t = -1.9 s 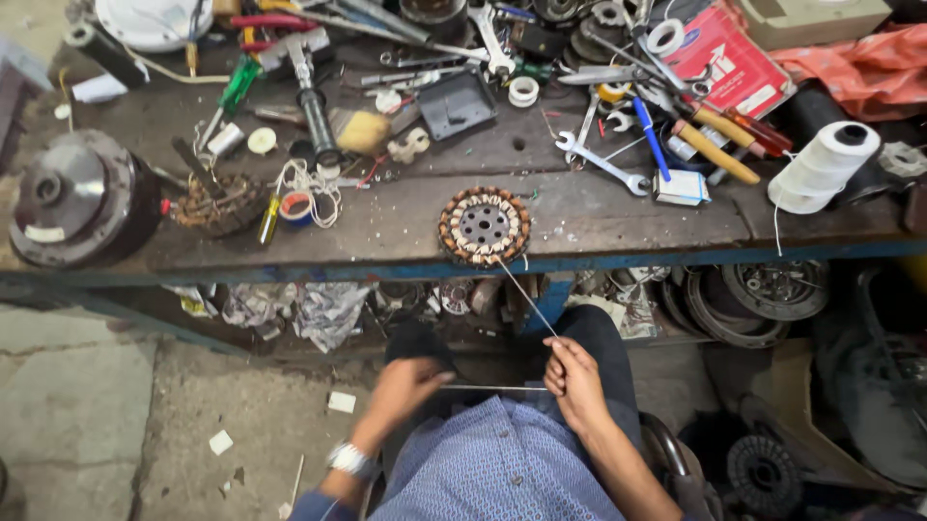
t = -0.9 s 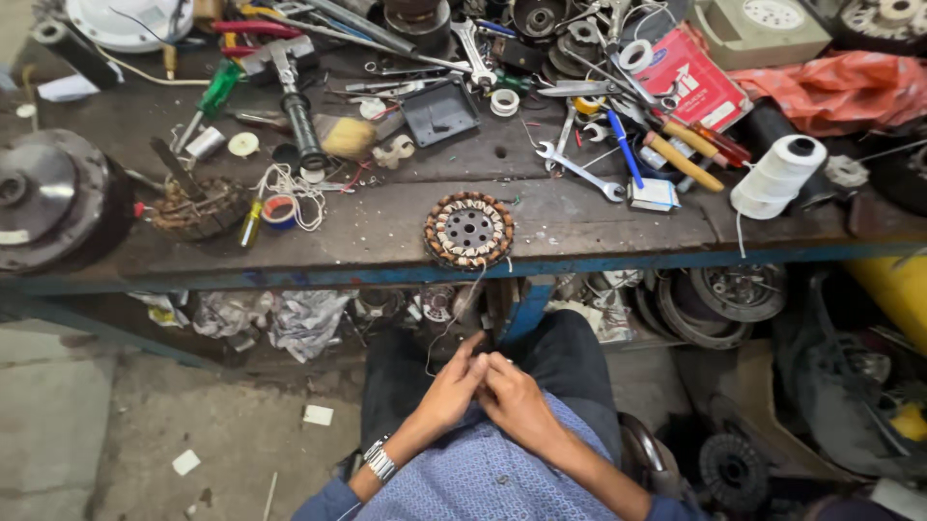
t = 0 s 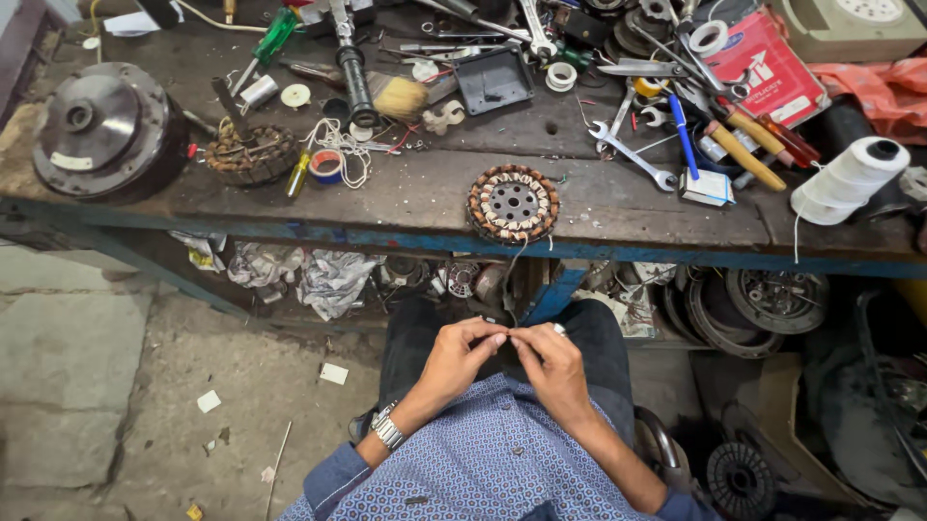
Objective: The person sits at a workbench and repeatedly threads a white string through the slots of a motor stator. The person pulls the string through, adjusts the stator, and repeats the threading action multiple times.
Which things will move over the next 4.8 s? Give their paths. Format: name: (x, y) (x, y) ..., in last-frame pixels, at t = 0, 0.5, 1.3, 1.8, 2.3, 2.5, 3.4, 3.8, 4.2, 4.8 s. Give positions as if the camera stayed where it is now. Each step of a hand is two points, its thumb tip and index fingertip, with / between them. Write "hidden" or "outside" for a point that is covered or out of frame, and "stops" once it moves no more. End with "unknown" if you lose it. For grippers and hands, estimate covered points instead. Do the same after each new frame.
white string: (505, 289) (508, 347) (515, 323) (508, 342) (511, 293) (501, 321) (505, 304) (507, 310) (511, 304) (495, 300)
left hand: (500, 337)/(505, 329) (502, 319)/(503, 311) (500, 250)/(504, 238) (530, 248)/(525, 234) (514, 245)/(516, 233) (513, 245)/(515, 232) (508, 243)/(512, 232) (509, 237)/(510, 229) (516, 227)/(506, 229) (515, 227)/(502, 224)
right hand: (519, 340)/(516, 331) (541, 328)/(543, 320) (565, 316)/(569, 309) (576, 302)/(580, 304) (547, 282)/(558, 295) (531, 287)/(541, 300) (555, 258)/(561, 269) (541, 262)/(554, 273) (540, 263)/(556, 277) (512, 265)/(524, 275)

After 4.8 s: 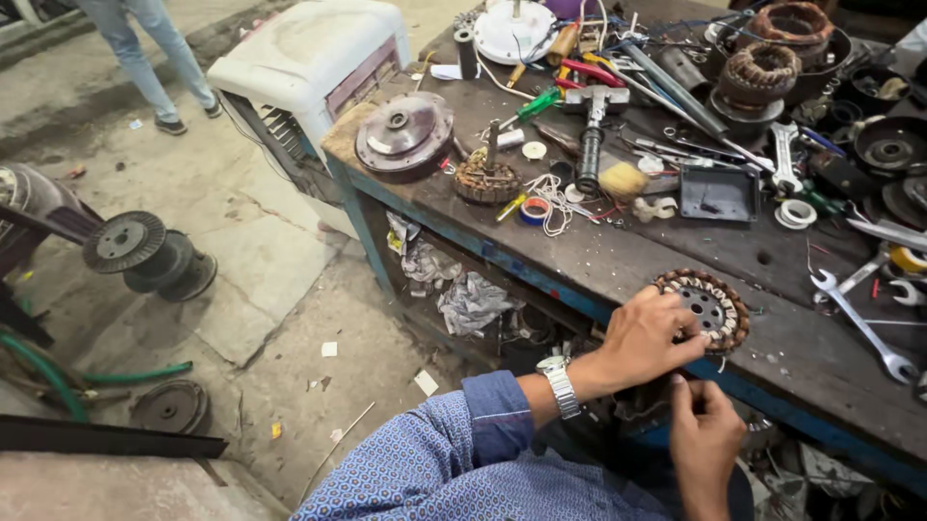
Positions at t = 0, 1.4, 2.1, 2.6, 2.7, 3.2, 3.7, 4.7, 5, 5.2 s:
white string: (646, 405) (666, 407) (718, 414) (737, 460) (727, 463) (692, 445) (674, 419) (664, 420) (635, 455) (679, 431)
left hand: (707, 346)/(691, 337) (717, 341)/(710, 337) (642, 501)/(635, 500) (555, 439)/(555, 433) (551, 435)/(552, 431) (621, 445)/(629, 422) (657, 433)/(663, 445) (634, 444)/(633, 465) (546, 469)/(540, 450) (602, 438)/(606, 405)
right hand: (680, 381)/(689, 397) (687, 374)/(701, 382) (801, 467)/(745, 432) outside outside/(798, 502) (703, 496)/(695, 482) (605, 497)/(610, 503) (700, 406)/(686, 386) (721, 415)/(704, 406) (737, 395)/(724, 386)

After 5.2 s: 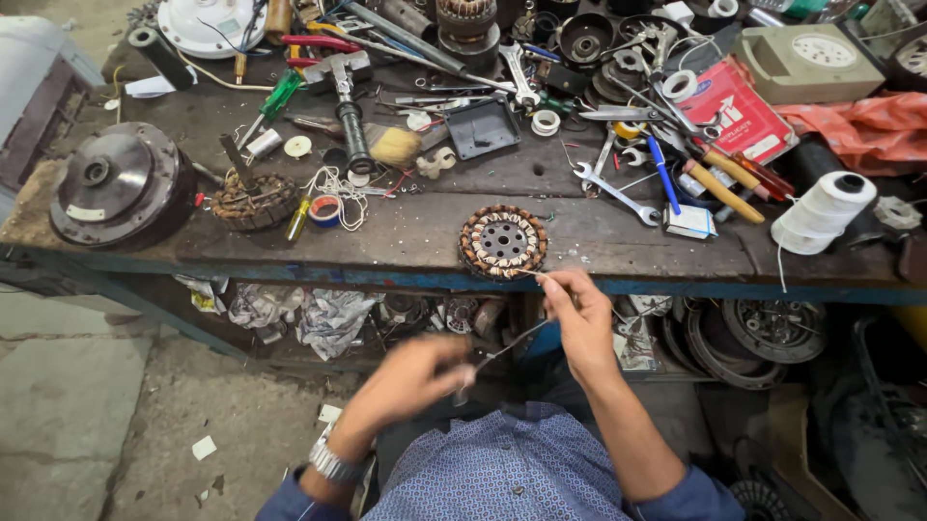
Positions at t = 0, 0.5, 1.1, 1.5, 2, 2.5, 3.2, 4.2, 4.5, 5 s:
white string: (521, 336) (520, 323) (524, 321) (504, 335) (508, 327) (506, 323) (529, 329) (601, 387) (539, 371) (511, 354)
left hand: (468, 376)/(462, 345) (508, 274)/(506, 262) (516, 268)/(512, 257) (507, 273)/(505, 263) (511, 266)/(507, 257) (508, 272)/(506, 257) (518, 313)/(517, 291) (516, 382)/(500, 375) (534, 401)/(526, 360) (495, 355)/(495, 365)
right hand: (548, 284)/(538, 281) (552, 252)/(540, 263) (545, 265)/(539, 276) (553, 272)/(545, 279) (547, 263)/(536, 272) (541, 278)/(530, 283) (562, 359)/(556, 367) (852, 349)/(843, 355) (599, 363)/(598, 361) (557, 368)/(552, 359)

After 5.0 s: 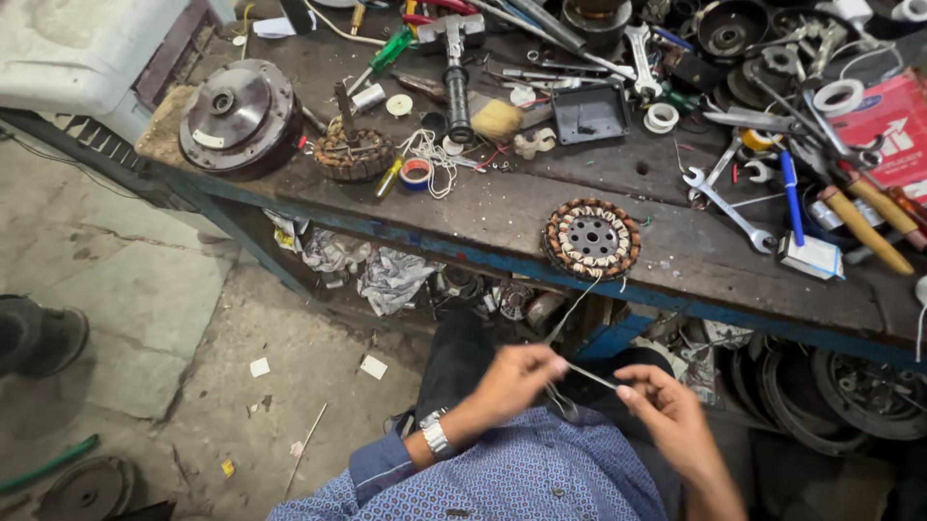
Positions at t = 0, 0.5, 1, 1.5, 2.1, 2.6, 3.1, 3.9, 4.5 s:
white string: (577, 369) (567, 324) (582, 333) (571, 365) (580, 310) (587, 374) (614, 343) (604, 326) (576, 358)
left hand: (561, 368)/(558, 377) (580, 394)/(583, 366) (576, 375)/(585, 378) (565, 353)/(562, 348) (578, 355)/(574, 356) (547, 302)/(544, 304) (542, 229)/(523, 221) (593, 281)/(611, 266) (594, 280)/(608, 271)
right hand: (625, 395)/(619, 384) (623, 417)/(611, 404) (640, 376)/(640, 366) (606, 375)/(597, 372) (607, 379)/(600, 376) (679, 381)/(680, 381) (745, 386)/(747, 395) (659, 332)/(659, 334) (650, 320)/(653, 322)

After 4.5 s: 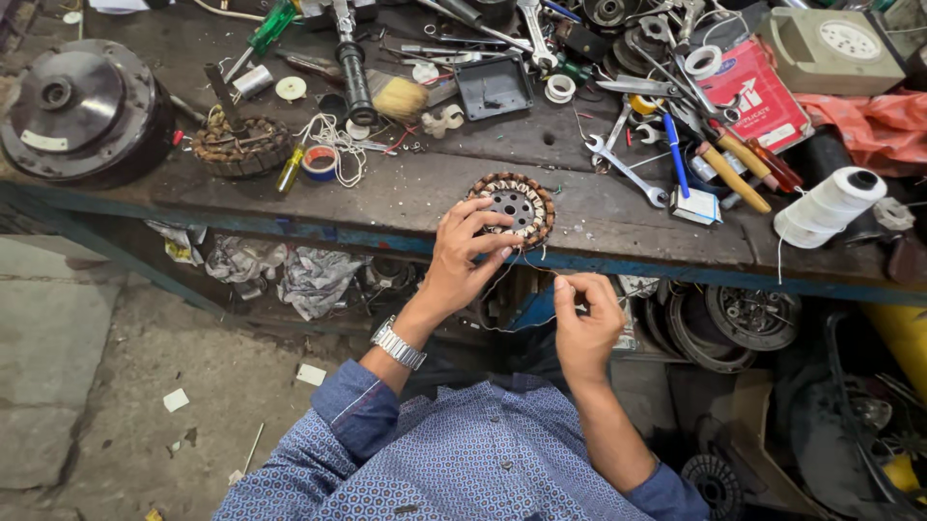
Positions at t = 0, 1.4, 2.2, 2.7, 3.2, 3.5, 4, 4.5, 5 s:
white string: (500, 329) (510, 315) (498, 305) (505, 291) (515, 305) (505, 264) (495, 297) (514, 330) (501, 329)
left hand: (506, 251)/(517, 240) (518, 248)/(518, 232) (513, 249)/(514, 231) (514, 250)/(511, 231) (520, 261)/(514, 244) (510, 299)/(511, 293) (493, 283)/(497, 278) (491, 242)/(488, 230) (509, 252)/(505, 240)
right hand: (560, 281)/(563, 282) (532, 269)/(537, 278) (514, 271)/(517, 286) (515, 259)/(518, 280) (526, 291)/(518, 306) (512, 311)/(504, 325) (505, 332)/(499, 343) (556, 297)/(546, 310) (550, 281)/(543, 299)

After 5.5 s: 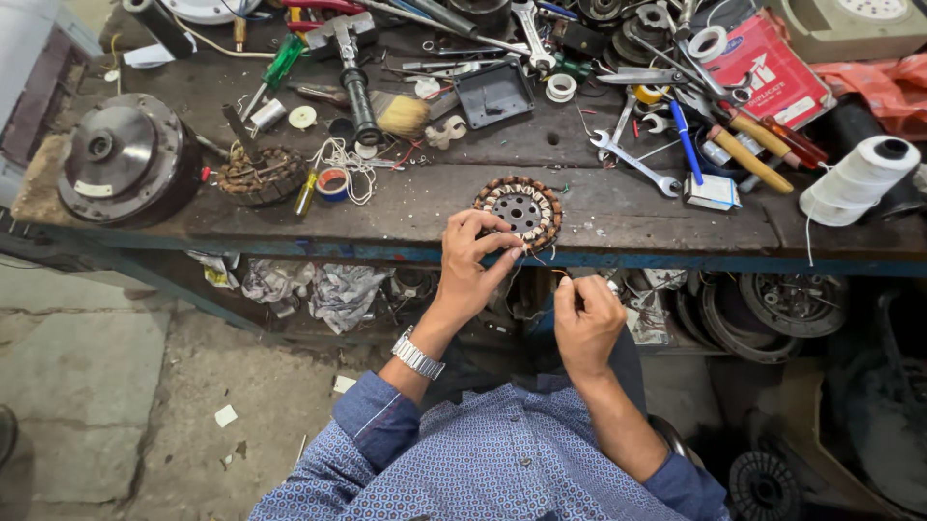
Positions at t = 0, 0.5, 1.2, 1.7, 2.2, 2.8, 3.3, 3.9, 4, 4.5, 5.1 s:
white string: (513, 311) (516, 316) (513, 314) (512, 302) (512, 305) (545, 298) (556, 301) (621, 295) (571, 336) (547, 314) (538, 321)
left hand: (517, 253)/(516, 243) (518, 253)/(520, 241) (520, 253)/(518, 243) (522, 241)/(520, 235) (527, 224)/(524, 221) (590, 366)/(592, 379) (505, 370)/(509, 373) (517, 339)/(511, 335) (513, 302)/(506, 296) (523, 250)/(518, 248) (525, 263)/(534, 248)
right hand: (564, 279)/(570, 297) (542, 281)/(551, 299) (534, 269)/(550, 295) (534, 270)/(547, 296) (522, 279)/(535, 295) (565, 278)/(535, 297) (592, 364)/(562, 347) (644, 329)/(623, 322) (634, 331)/(611, 336) (607, 315)/(596, 338) (589, 299)/(586, 330)

